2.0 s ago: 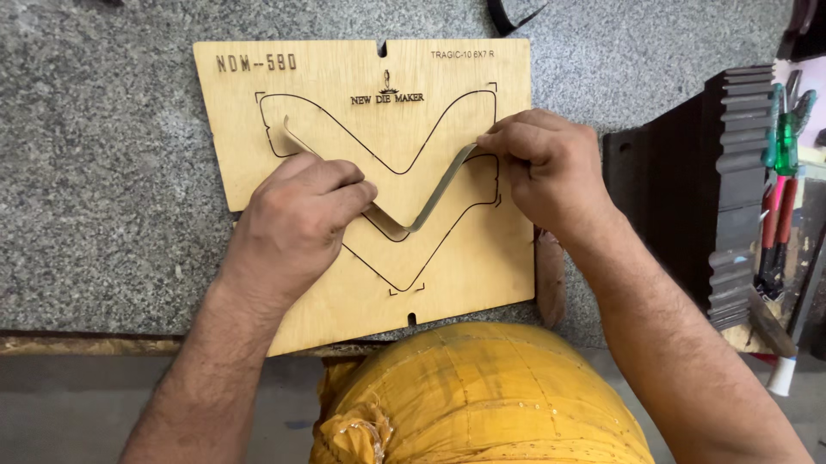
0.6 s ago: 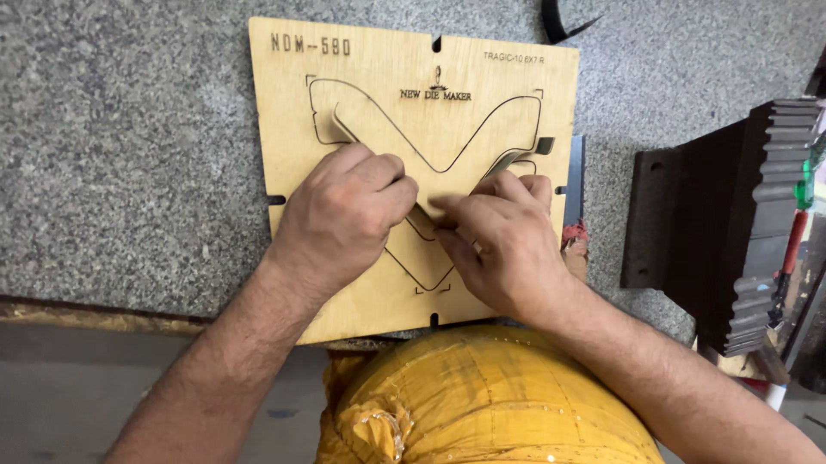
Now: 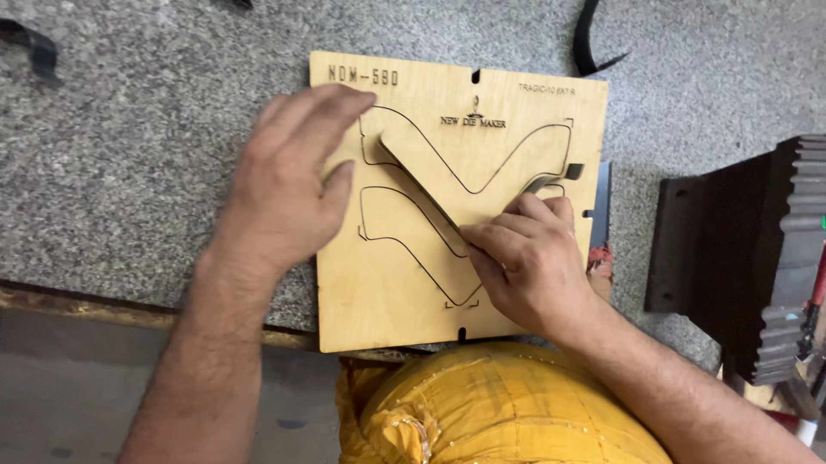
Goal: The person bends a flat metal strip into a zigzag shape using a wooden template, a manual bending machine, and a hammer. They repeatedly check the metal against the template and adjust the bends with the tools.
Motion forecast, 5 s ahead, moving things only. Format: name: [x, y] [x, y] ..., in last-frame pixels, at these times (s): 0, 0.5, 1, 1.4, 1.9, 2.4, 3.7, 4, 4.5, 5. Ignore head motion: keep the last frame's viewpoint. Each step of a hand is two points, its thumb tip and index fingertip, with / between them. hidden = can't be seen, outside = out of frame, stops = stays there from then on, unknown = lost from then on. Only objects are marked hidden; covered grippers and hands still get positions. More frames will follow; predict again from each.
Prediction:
zigzag bent metal strip: [470, 245] [468, 244] [467, 244] [491, 247] outside outside outside [810, 308] [812, 294] outside
left hand: [352, 160]/[370, 99] [443, 241]/[409, 191] [459, 241]/[407, 179] [498, 232]/[467, 177] outside outside outside outside outside outside
right hand: [470, 250]/[465, 234] [471, 257]/[462, 236] [473, 262]/[467, 243] [514, 296]/[506, 278] outside outside outside outside outside outside

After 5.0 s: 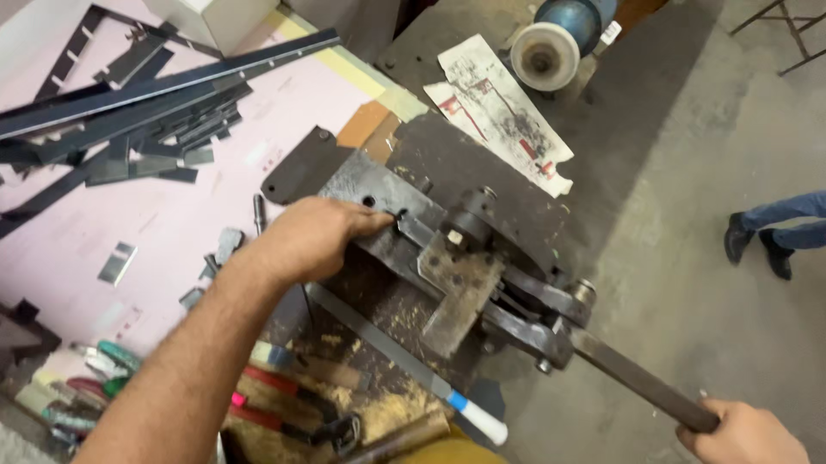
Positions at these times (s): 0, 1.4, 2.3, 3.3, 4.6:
zigzag bent metal strip: [305, 286] outside outside outside outside
left hand: [331, 244]/[391, 225] outside unknown
right hand: [685, 434]/[693, 414] outside outside outside outside

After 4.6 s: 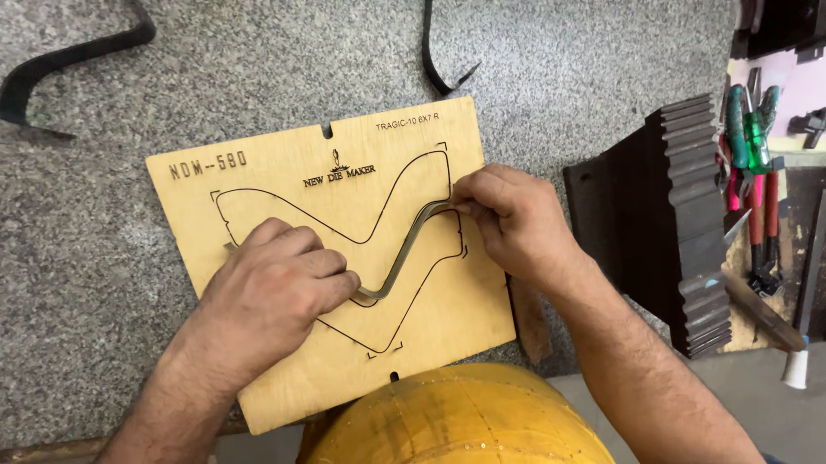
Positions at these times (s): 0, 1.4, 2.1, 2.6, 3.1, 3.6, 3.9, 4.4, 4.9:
zigzag bent metal strip: [377, 296] [384, 298] [381, 298] [372, 299] [375, 299] [382, 298] [386, 294] [387, 281] [378, 306]
left hand: [329, 295]/[346, 288] [340, 296]/[355, 296] [318, 275]/[334, 270] [265, 252]/[269, 245] [264, 254]/[271, 254] [338, 294]/[345, 294] [354, 299]/[345, 307] [362, 301]/[346, 308] [214, 287]/[212, 232]
right hand: [465, 203]/[457, 194] [467, 198]/[457, 193] [454, 206]/[426, 201] [456, 200]/[423, 201] [456, 200]/[424, 200] [457, 199]/[429, 199] [458, 198]/[427, 198] [411, 302]/[387, 291] [418, 302]/[380, 295]

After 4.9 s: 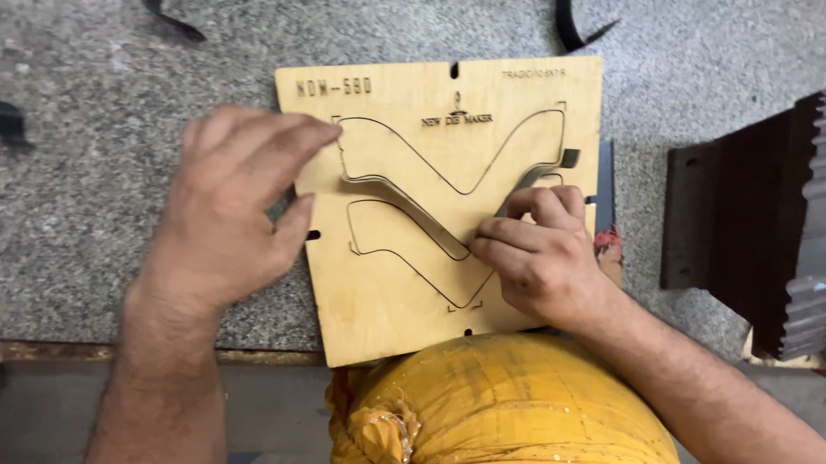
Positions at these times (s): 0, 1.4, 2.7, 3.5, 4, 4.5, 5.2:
zigzag bent metal strip: [467, 251] [465, 246] [466, 243] [814, 364] outside outside outside
small hammer with white-wrapped handle: hidden hidden hidden hidden [770, 300] [793, 316] outside
left hand: [322, 194]/[343, 132] [340, 189]/[356, 125] [363, 180]/[365, 173] [627, 375]/[636, 352] [759, 316]/[758, 305] [773, 274]/[760, 264] [769, 275]/[767, 266]
right hand: [506, 255]/[474, 240] [502, 249]/[477, 243] [496, 243]/[473, 238] [825, 399]/outside [784, 338]/[816, 325] [782, 353]/[777, 338] outside

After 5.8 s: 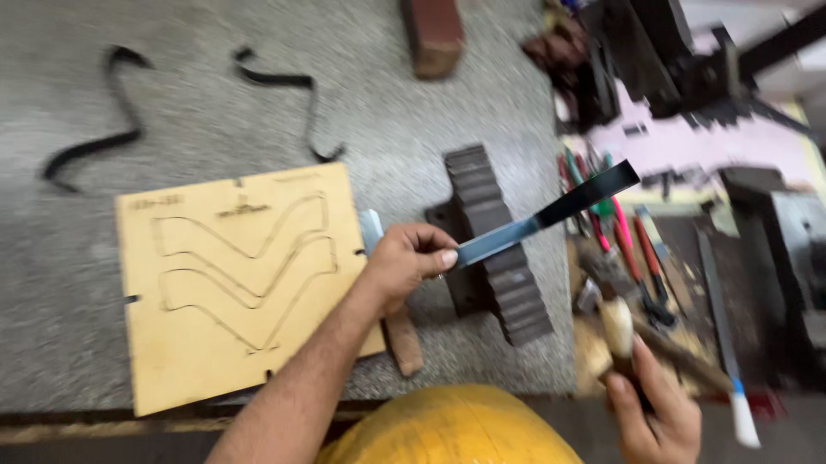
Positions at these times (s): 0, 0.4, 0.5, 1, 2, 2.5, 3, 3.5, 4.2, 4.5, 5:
zigzag bent metal strip: [533, 224] [402, 243] [375, 275] [243, 322] [209, 288] [201, 286] [201, 286] [201, 285] [222, 294] [201, 295] [329, 277]
small hammer with white-wrapped handle: [621, 338] [579, 346] stops
left hand: [458, 257]/[459, 251] [296, 285]/[306, 279] [261, 301]/[273, 296] [169, 298]/[179, 300] [134, 257]/[137, 249] [133, 255]/[135, 247] [133, 257]/[136, 241] [120, 267]/[133, 228] [103, 268]/[97, 239] [159, 279]/[164, 268] [381, 213]/[383, 185]
right hand: [615, 378]/[632, 339] [587, 342]/[604, 321] [550, 336]/[563, 313] [272, 326]/[253, 313] [252, 303]/[223, 287] [226, 302]/[216, 284] [217, 301]/[215, 289] [221, 298]/[220, 286] [220, 301]/[223, 295] [212, 304]/[213, 292] outside/[456, 433]

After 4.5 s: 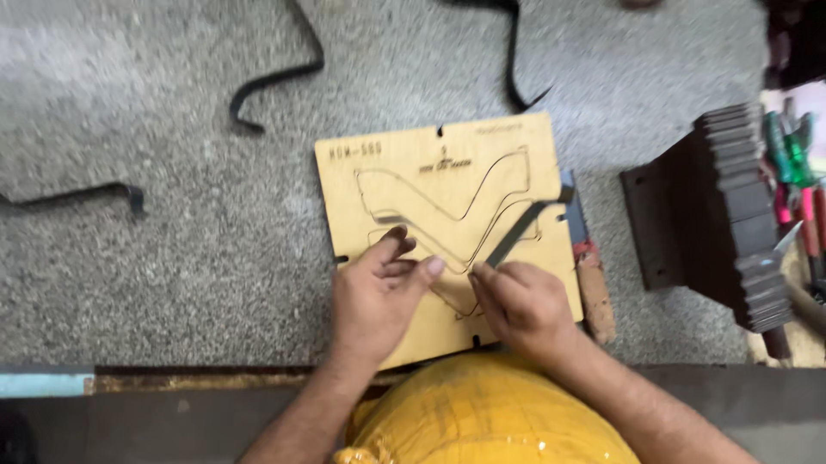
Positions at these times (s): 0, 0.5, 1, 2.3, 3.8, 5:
zigzag bent metal strip: [471, 271] [720, 291] outside outside outside [471, 301]
left hand: [436, 257]/[418, 238] [779, 222]/[794, 190] outside outside outside [402, 235]/[408, 225]
right hand: [475, 277]/[477, 266] outside outside outside outside [518, 306]/[514, 281]

